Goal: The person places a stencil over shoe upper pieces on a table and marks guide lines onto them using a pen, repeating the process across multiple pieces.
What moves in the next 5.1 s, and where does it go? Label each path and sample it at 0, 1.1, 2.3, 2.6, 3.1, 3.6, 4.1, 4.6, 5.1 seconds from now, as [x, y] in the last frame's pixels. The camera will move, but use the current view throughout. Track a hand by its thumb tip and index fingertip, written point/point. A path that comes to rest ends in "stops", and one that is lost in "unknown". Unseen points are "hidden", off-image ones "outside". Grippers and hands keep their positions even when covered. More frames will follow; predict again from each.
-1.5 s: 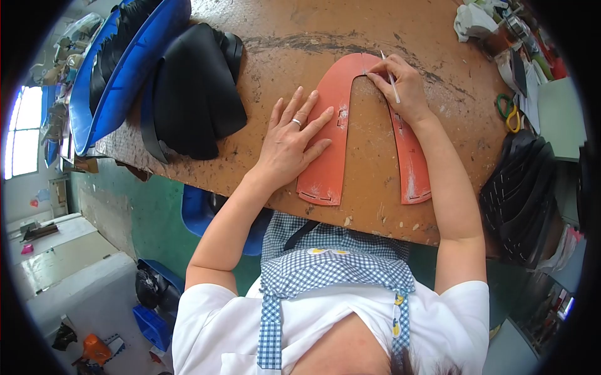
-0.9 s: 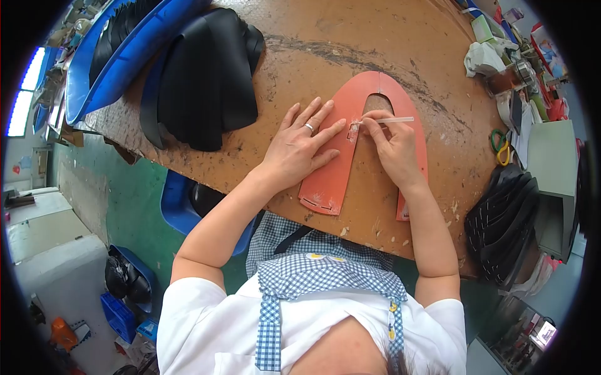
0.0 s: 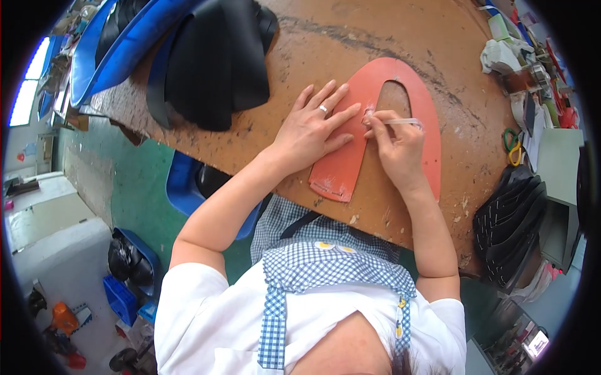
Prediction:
orange U-shaped stencil: [387, 70] [395, 70] [559, 188] [559, 172] [550, 247] [384, 66] [392, 69] stops
white marking pen: [396, 122] [429, 143] hidden hidden hidden [429, 100] [426, 103] [425, 101] [421, 98]
black U-shaped shoe upper piece: hidden hidden [205, 17] [197, 18] [484, 71] [340, 164] [397, 181] stops
left hand: [346, 138]/[359, 107] [346, 136]/[359, 107] [189, 20]/[181, 19] [175, 18]/[154, 11] [455, 51]/[444, 30] [368, 62]/[368, 50] [376, 77]/[375, 64] [378, 71]/[374, 61] [397, 110]/[403, 80]
right hand: [371, 121]/[370, 121] [415, 127]/[418, 120] unknown

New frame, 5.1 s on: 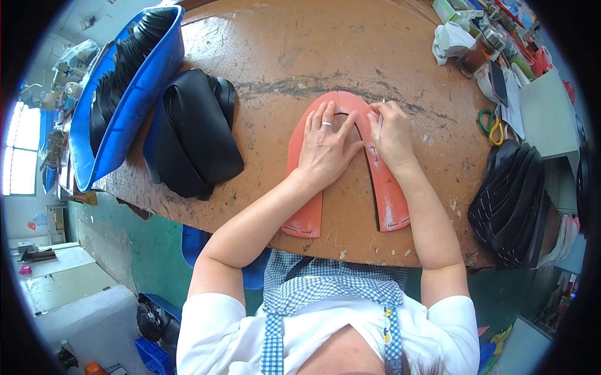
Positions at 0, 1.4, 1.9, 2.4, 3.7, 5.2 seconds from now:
white marking pen: [379, 122] [357, 92] [370, 90] [397, 143] [414, 232] [360, 109]
left hand: [358, 142]/[355, 112] [367, 152]/[353, 114] [366, 152]/[355, 113] [368, 158]/[358, 112] [368, 163]/[358, 115] [327, 171]/[308, 140]
right hand: [368, 114]/[371, 107] [341, 98]/[342, 96] [350, 96]/[351, 97] [378, 141]/[375, 141] [395, 226]/[395, 224] [344, 111]/[347, 108]

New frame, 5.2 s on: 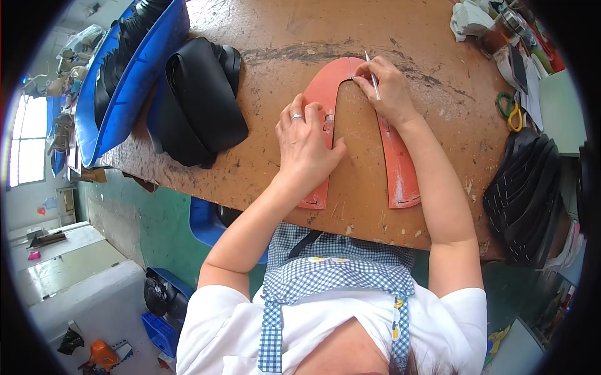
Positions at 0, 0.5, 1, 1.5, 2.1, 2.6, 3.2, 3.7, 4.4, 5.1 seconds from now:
orange U-shaped stencil: [344, 68] [341, 69] [339, 70] [335, 70] [329, 73] [335, 71] [341, 69] [426, 68] [555, 148] [489, 65]
white marking pen: [373, 76] [374, 76] [355, 108] [339, 119] [348, 121] [316, 195] [374, 152] [474, 145] hidden hidden
black U-shaped shoe upper piece: hidden hidden hidden hidden hidden hidden hidden [428, 123] [545, 192] hidden
left hand: [336, 139]/[316, 105] [315, 148]/[315, 115] stops
right hand: [356, 78]/[359, 75] [357, 79]/[359, 75] [333, 111]/[329, 104] [319, 120]/[323, 120] [327, 125]/[326, 125] [294, 202]/[295, 197] [344, 152]/[342, 142] [440, 135]/[458, 117] [577, 190]/[578, 183] [526, 127]/[524, 119]

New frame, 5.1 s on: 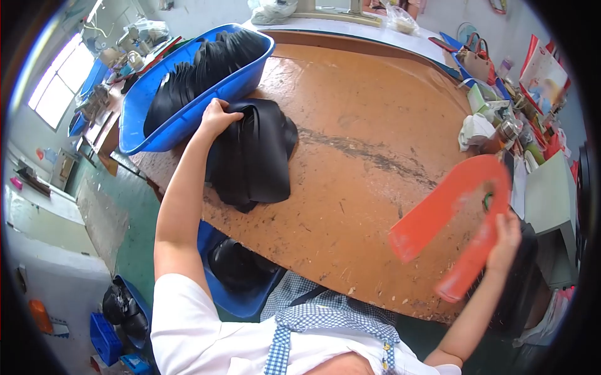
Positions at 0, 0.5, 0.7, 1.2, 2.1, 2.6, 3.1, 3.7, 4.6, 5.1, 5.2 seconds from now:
orange U-shaped stencil: [479, 172] [482, 192] [501, 233] [472, 224] [383, 182] [384, 181] [382, 179] [378, 177] [382, 181] stops
white marking pen: hidden hidden hidden hidden [408, 204] [409, 202] [408, 201] [400, 182] [401, 260] [424, 231] [417, 223]
black U-shaped shoe upper piece: [249, 122] [310, 185] [364, 257] [386, 182] [387, 173] [344, 245] [381, 274] hidden hidden hidden hidden
left hand: [240, 116]/[223, 106] [308, 212]/[317, 170] [351, 292]/[368, 227] [377, 186]/[378, 169] [370, 190]/[370, 176] [373, 186]/[372, 175] [386, 221]/[390, 192] [388, 231]/[386, 191] [389, 232]/[391, 192] stops
right hand: [500, 216]/[501, 210] [501, 231]/[498, 224] [523, 254]/[526, 239] [504, 228]/[504, 213] [400, 200]/[403, 190] [399, 197]/[403, 189] [399, 195]/[403, 189] [386, 183]/[388, 184] [381, 262]/[401, 241] [411, 223]/[408, 221] [403, 220]/[401, 219]

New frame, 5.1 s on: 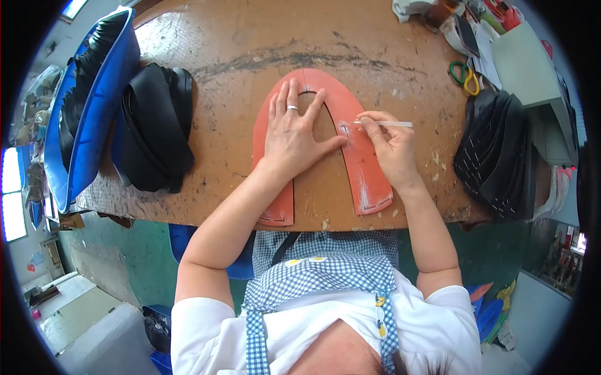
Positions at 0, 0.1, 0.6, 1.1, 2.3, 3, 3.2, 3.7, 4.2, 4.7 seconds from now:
white marking pen: [386, 124] [373, 116] [377, 136] [375, 134] [377, 134] [378, 134] [378, 134] [378, 134] [373, 134] [416, 150]
left hand: [342, 139]/[324, 89] [342, 141]/[324, 89] [342, 144]/[322, 92] [345, 153]/[320, 89] unknown
right hand: [365, 120]/[360, 118] [353, 119]/[350, 117] [358, 136]/[356, 137] [355, 135]/[354, 135] [358, 134]/[356, 136] [357, 134]/[356, 136] [357, 134]/[356, 136] [356, 134]/[354, 132] [356, 135]/[353, 134] [394, 144]/[390, 145]

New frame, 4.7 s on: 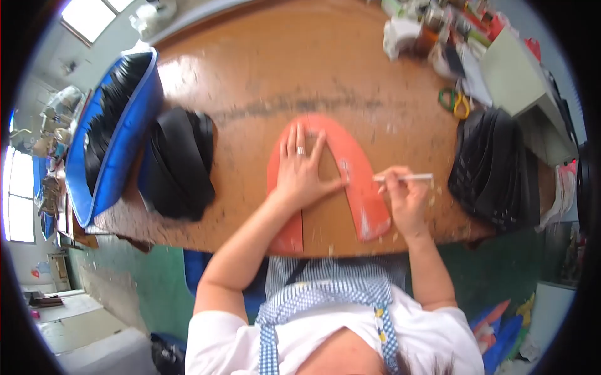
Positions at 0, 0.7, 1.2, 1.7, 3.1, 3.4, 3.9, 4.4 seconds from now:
orange U-shaped stencil: [313, 123] [313, 124] [313, 124] [310, 124] [296, 128] [296, 129] [293, 130] [288, 135]
white marking pen: [406, 177] [391, 234] [408, 228] [353, 139] [329, 129] [310, 153] [302, 176] [312, 174]
left hand: [344, 183]/[320, 132] [344, 182]/[323, 132] [344, 183]/[324, 132] [344, 185]/[319, 129] [285, 210]/[285, 183] stops
right hand: [386, 174]/[383, 175] [371, 232]/[372, 231] [393, 224]/[391, 225] [342, 137]/[338, 134] [313, 130]/[311, 126] [295, 163]/[295, 160] [288, 181]/[291, 180] [292, 182]/[293, 181]

